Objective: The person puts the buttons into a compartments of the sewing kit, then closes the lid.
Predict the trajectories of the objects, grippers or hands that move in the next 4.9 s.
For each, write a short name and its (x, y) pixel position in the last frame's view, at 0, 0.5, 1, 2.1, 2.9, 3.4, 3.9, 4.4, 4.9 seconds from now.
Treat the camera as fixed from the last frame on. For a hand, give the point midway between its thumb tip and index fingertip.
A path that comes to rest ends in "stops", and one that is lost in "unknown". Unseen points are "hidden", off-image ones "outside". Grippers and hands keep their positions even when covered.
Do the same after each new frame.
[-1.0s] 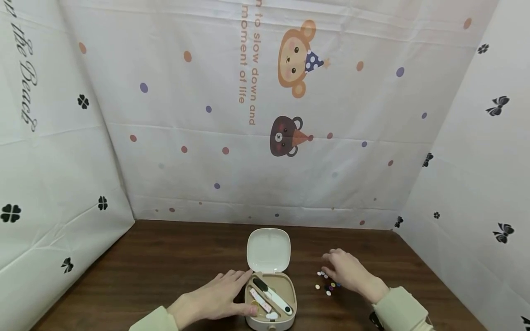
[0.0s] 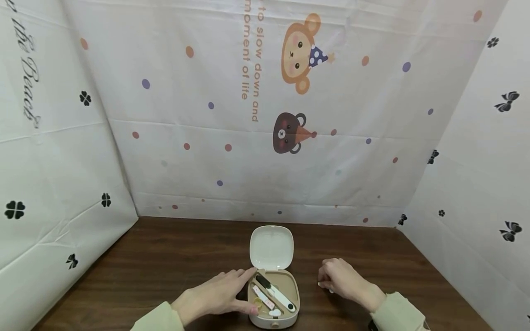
cream button: (319, 284) (320, 283) (319, 283) (315, 280) (307, 275) (301, 274) (294, 273) (286, 272) (279, 272)
right hand: (323, 288) (324, 287) (324, 286) (320, 284) (312, 279) (305, 278) (298, 276) (289, 276) (282, 276)

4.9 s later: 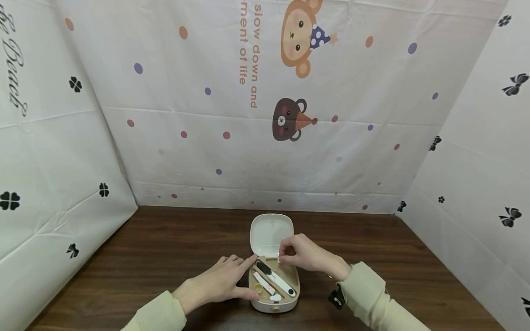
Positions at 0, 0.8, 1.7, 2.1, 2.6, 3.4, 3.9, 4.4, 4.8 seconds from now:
right hand: (282, 264) (275, 264) (271, 264) (272, 264) (278, 263) (306, 258) (317, 256) (322, 257) (324, 258)

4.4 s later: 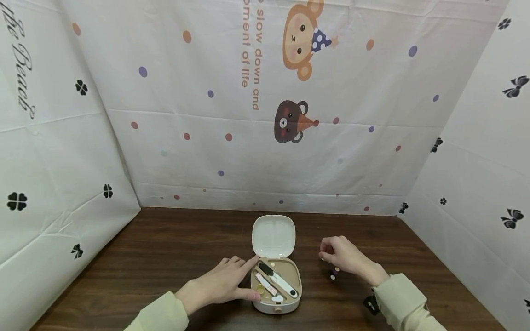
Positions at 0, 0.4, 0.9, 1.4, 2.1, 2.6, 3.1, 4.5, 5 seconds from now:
pale pink button: (322, 258) (322, 258) (322, 258) (323, 259) (323, 259) (324, 259) (321, 259) (308, 260) (302, 260)
right hand: (324, 258) (325, 259) (328, 259) (325, 261) (326, 262) (327, 262) (323, 262) (313, 262) (305, 262)

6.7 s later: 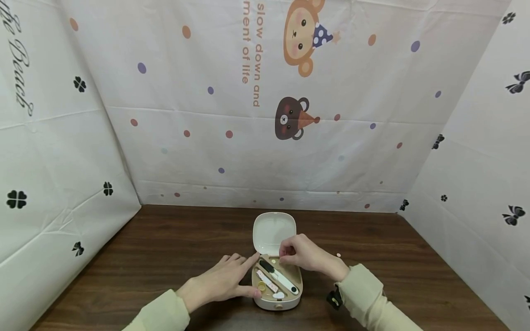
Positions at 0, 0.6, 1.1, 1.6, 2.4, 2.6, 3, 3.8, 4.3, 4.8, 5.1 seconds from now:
right hand: (282, 264) (279, 265) (279, 265) (279, 263) (297, 257) (303, 256) (317, 252) (331, 255) (330, 258) stops

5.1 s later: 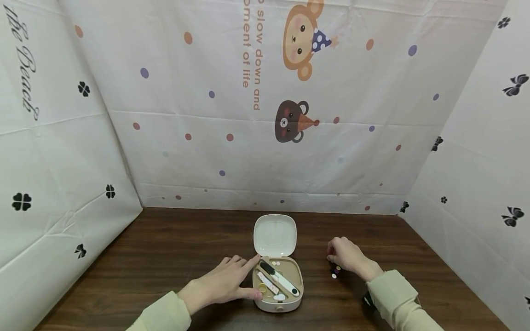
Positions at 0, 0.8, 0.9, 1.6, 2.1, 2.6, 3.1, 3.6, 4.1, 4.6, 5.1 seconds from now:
white button: (327, 257) (321, 258) (319, 258) (303, 258) (296, 259) (287, 262) (283, 263) stops
right hand: (332, 261) (325, 261) (323, 261) (308, 260) (298, 262) (290, 266) (285, 268) (284, 267) (285, 266) (290, 263) (309, 258)

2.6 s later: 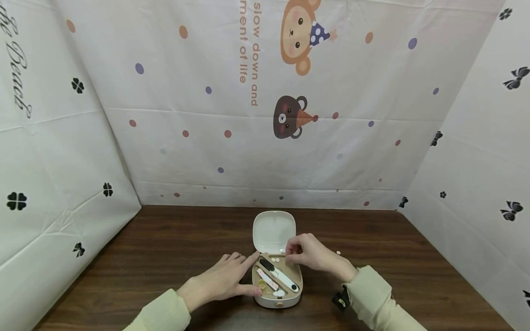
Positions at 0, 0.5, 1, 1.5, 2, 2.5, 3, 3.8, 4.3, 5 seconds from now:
right hand: (289, 262) (284, 264) (283, 264) (284, 263) (289, 259) (308, 254) (326, 254) (335, 261) (334, 260) (326, 259)

